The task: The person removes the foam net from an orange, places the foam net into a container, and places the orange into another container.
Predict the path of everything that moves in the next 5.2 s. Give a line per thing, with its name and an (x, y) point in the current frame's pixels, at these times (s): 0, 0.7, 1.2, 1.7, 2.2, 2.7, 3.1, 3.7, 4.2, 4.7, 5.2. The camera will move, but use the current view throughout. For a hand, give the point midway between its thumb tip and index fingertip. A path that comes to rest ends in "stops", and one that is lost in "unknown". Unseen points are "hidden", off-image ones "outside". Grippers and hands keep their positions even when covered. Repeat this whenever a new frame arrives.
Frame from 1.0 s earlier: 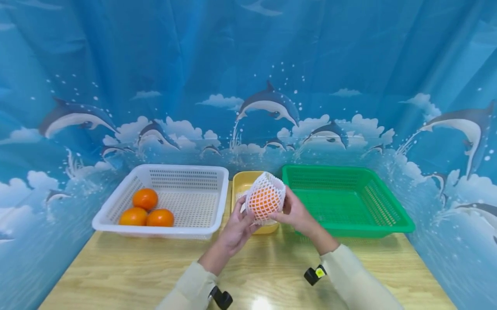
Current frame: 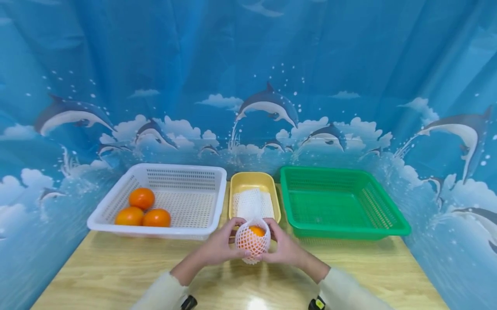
orange: (252, 240) (253, 256) (254, 257) (253, 258) (254, 258) (253, 259) (253, 259) (253, 260) (251, 258) stops
white foam net sleeve: (253, 240) (253, 255) (254, 255) (253, 256) (255, 254) (254, 254) (254, 255) (254, 256) (253, 254) (253, 254) (253, 250)
left hand: (248, 238) (251, 255) (252, 255) (248, 253) (250, 249) (252, 250) (250, 251) (251, 247) stops
right hand: (256, 239) (253, 255) (255, 255) (254, 254) (256, 254) (258, 252) (254, 255) stops

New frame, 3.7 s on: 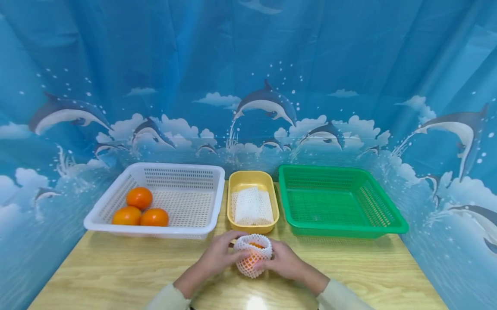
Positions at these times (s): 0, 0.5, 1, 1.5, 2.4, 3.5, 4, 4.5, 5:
white foam net sleeve: (252, 255) (252, 253) (251, 253) (252, 249) (250, 245) (252, 240) (251, 240) (252, 239) (255, 237)

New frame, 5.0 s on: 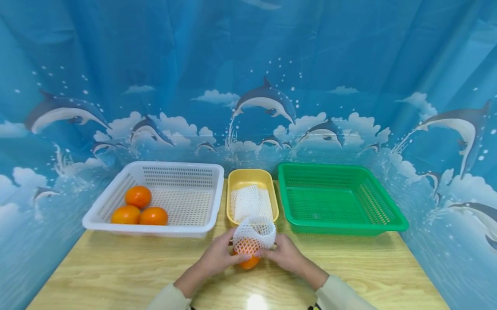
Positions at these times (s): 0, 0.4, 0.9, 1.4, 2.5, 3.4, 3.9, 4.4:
white foam net sleeve: (254, 236) (253, 234) (250, 229) (250, 226) (252, 226) (255, 200) (247, 197) (247, 199)
left hand: (249, 243) (248, 245) (245, 241) (245, 239) (249, 249) (247, 253) stops
right hand: (254, 247) (253, 247) (254, 244) (256, 241) (256, 240) (258, 218) (256, 203) (252, 198)

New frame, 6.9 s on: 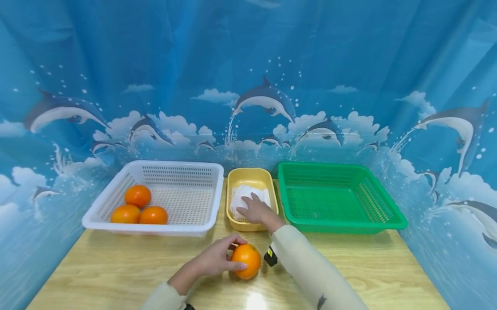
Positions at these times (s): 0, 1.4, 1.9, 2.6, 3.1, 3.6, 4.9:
orange: (245, 262) (244, 267) (243, 267) (222, 256) (201, 225) (189, 208) (180, 212)
left hand: (246, 256) (244, 266) (243, 263) (220, 248) (196, 218) (184, 202) (184, 208)
right hand: (239, 203) (213, 204) stops

